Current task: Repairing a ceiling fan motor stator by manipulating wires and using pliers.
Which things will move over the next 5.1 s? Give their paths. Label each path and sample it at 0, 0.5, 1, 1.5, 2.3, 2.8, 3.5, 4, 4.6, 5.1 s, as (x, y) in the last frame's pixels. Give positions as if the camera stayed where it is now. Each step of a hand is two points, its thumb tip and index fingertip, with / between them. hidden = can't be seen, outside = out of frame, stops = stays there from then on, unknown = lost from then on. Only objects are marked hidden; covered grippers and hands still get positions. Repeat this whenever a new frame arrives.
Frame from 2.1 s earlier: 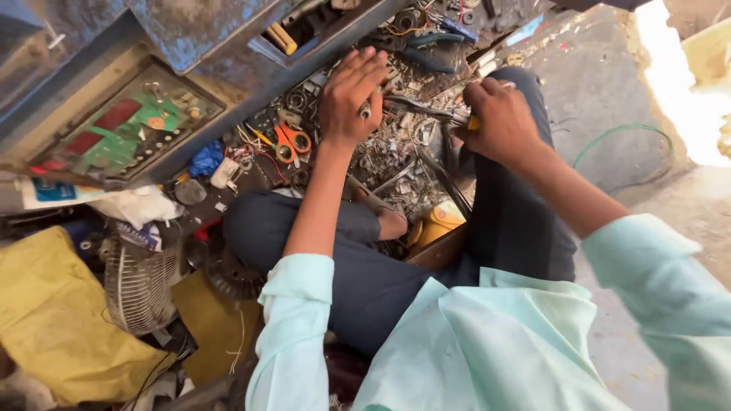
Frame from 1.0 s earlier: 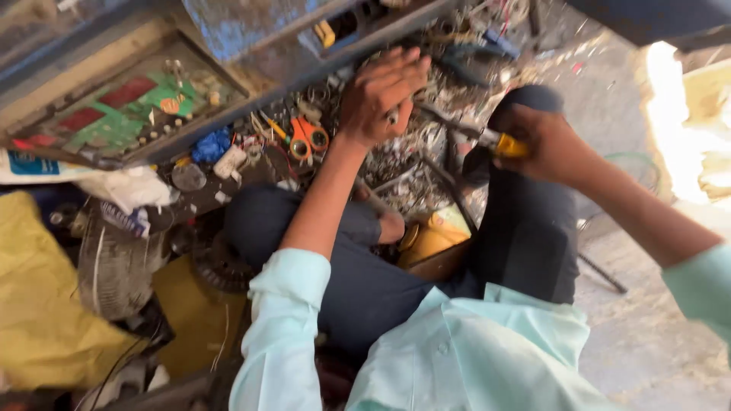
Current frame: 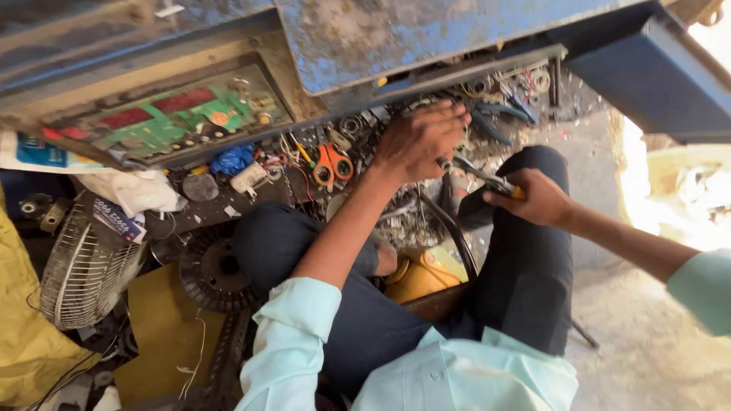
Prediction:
yellow-handled locking pliers: (497, 183) (484, 172) (491, 168) (481, 168) (480, 158) (492, 167) (506, 160) (506, 172) (530, 131) (528, 127)
round fan motor stator with copper coils: (439, 146) (437, 141) (433, 138) (442, 138) (421, 133) (427, 141) (425, 125) (437, 131) (430, 131) (435, 125)
left hand: (446, 140)/(464, 130) (441, 127)/(450, 107) (441, 123)/(458, 118) (442, 119)/(454, 103) (434, 122)/(450, 115) (439, 121)/(452, 117) (435, 120)/(457, 110) (443, 127)/(459, 114) (447, 112)/(462, 109) (448, 112)/(462, 108)
right hand: (489, 202)/(509, 189) (502, 184)/(514, 182) (491, 191)/(505, 188) (492, 180)/(511, 175) (504, 186)/(521, 173) (499, 185)/(516, 168) (507, 209)/(511, 192) (499, 213)/(484, 188) (536, 157)/(562, 157) (551, 155)/(560, 152)

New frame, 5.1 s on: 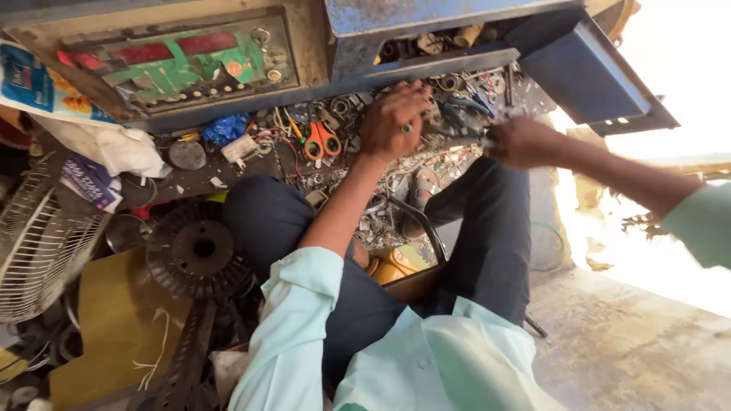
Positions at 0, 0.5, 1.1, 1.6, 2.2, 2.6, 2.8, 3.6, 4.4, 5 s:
yellow-handled locking pliers: (480, 139) (522, 72) (457, 48) (423, 28) stops
round fan motor stator with copper coils: (408, 119) (413, 119) (408, 134) (419, 188) (446, 201) (401, 129) (396, 132) (396, 134) (397, 132) (394, 128)
needle-nose pliers with dark teal handles: (459, 110) (459, 110) (459, 110) (459, 110) (459, 110) (459, 110) (459, 110) (461, 120) (458, 166) (457, 156)
left hand: (419, 107)/(430, 104) (416, 111)/(432, 102) (406, 122)/(417, 109) (393, 169)/(414, 154) (423, 179)/(404, 151) (380, 97)/(385, 102) (381, 90)/(380, 104) (385, 91)/(383, 110) (384, 91)/(380, 112) (380, 92)/(382, 100)
right hand: (502, 150)/(509, 149) (489, 130)/(492, 124) (451, 60)/(468, 26) (458, 183)/(476, 131) (429, 226)/(454, 158) (396, 170)/(409, 98) (426, 136)/(437, 86) (474, 129)/(471, 131) (484, 169)/(470, 168) (478, 159)/(467, 151)

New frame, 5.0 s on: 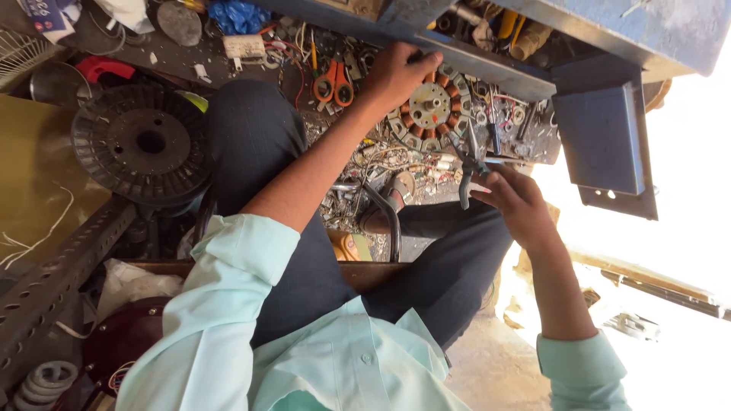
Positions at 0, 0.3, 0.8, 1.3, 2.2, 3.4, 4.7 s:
round fan motor stator with copper coils: (429, 106) (430, 111) (433, 124) (433, 136) (438, 163) (460, 176) (465, 164)
needle-nose pliers with dark teal handles: (473, 167) (469, 174) (452, 197) (454, 200) (437, 227) (449, 227) (449, 205)
left hand: (439, 60)/(434, 72) (442, 60)/(429, 78) (436, 70)/(433, 86) (449, 92)/(437, 102) (459, 161)/(450, 128) (479, 166)/(456, 150) (474, 169)/(452, 152)
right hand: (493, 179)/(484, 169) (469, 205)/(464, 168) (461, 245)/(446, 217) (457, 245)/(444, 214) (435, 284)/(433, 254) (436, 256)/(458, 226) (437, 214)/(452, 203)

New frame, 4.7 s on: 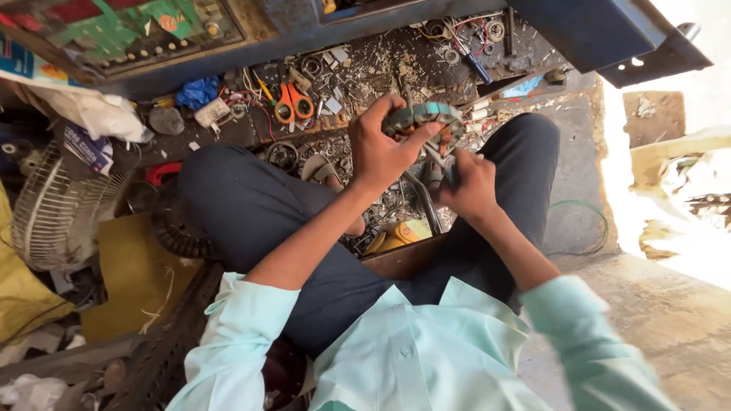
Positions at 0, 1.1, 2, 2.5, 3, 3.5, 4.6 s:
round fan motor stator with copper coils: (423, 126) (368, 75) (379, 80) (378, 78) (379, 96) (390, 111) (405, 118)
needle-nose pliers with dark teal handles: (443, 166) (438, 127) (434, 132) (425, 123) (436, 138) (431, 163) (447, 168)
left hand: (433, 125)/(405, 122) (363, 53)/(351, 52) (380, 55)/(358, 43) (377, 58)/(359, 42) (378, 76)/(371, 68) (398, 92)/(379, 88) (415, 108)/(388, 93)
right hand: (441, 179)/(448, 161) (465, 168)/(436, 148) (470, 162)/(449, 149) (448, 159)/(441, 146) (448, 166)/(450, 154) (440, 205)/(431, 181) (446, 195)/(446, 176)

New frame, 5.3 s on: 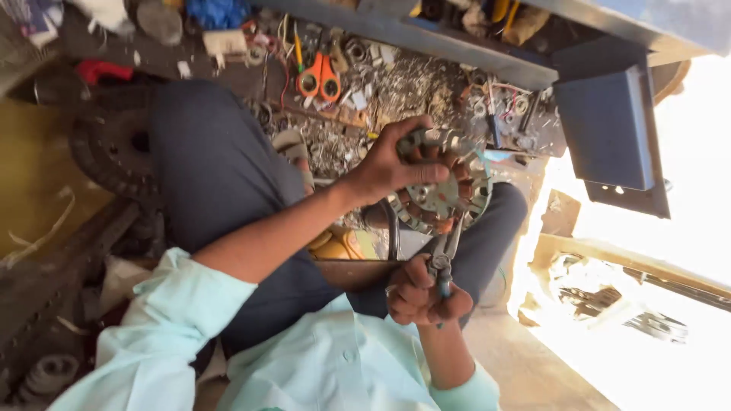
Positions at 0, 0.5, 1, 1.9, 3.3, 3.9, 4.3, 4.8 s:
round fan motor stator with copper coils: (439, 185) (430, 176) (411, 102) (415, 107) (399, 235) (408, 248) (416, 240) (414, 230)
needle-nose pliers with dark teal handles: (442, 261) (440, 219) (483, 152) (430, 201) (415, 298) (413, 329) (429, 285) (421, 298)
left hand: (445, 179)/(440, 152) (443, 159)/(429, 148) (411, 86)/(400, 67) (423, 83)/(413, 69) (401, 219)/(388, 198) (399, 232)/(397, 207) (408, 231)/(399, 209) (408, 225)/(403, 188)
right hand: (446, 321)/(434, 288) (427, 262)/(428, 238) (473, 189)/(470, 174) (437, 242)/(425, 216) (409, 340)/(413, 290) (403, 387)/(400, 350) (415, 330)/(417, 305) (417, 361)/(413, 324)

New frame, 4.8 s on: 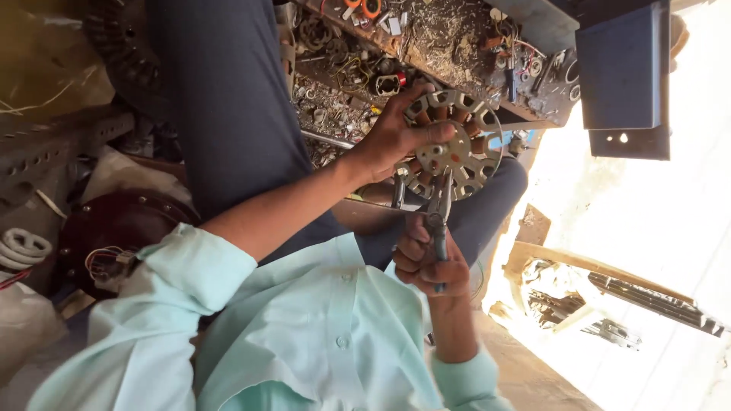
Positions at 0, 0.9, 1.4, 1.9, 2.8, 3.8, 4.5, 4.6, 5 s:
round fan motor stator with copper coils: (447, 146) (430, 125) (423, 96) (395, 84) (422, 104) (425, 110) (421, 109) (426, 111) (422, 125)
needle-nose pliers with dark teal handles: (439, 217) (443, 178) (430, 153) (487, 96) (419, 197) (419, 199) (422, 184) (419, 183) (418, 197)
left hand: (446, 134)/(442, 106) (439, 115)/(430, 103) (423, 79)/(408, 73) (392, 61)/(376, 44) (423, 84)/(411, 74) (428, 87)/(417, 79) (416, 90)/(406, 84) (420, 96)/(407, 92) (436, 106)/(419, 85)
right hand: (424, 278)/(426, 242) (423, 227)/(429, 206) (425, 151)/(439, 141) (473, 112)/(475, 101) (418, 248)/(405, 207) (417, 244)/(409, 204) (402, 229)/(411, 181) (405, 225)/(412, 178) (407, 235)/(406, 198)

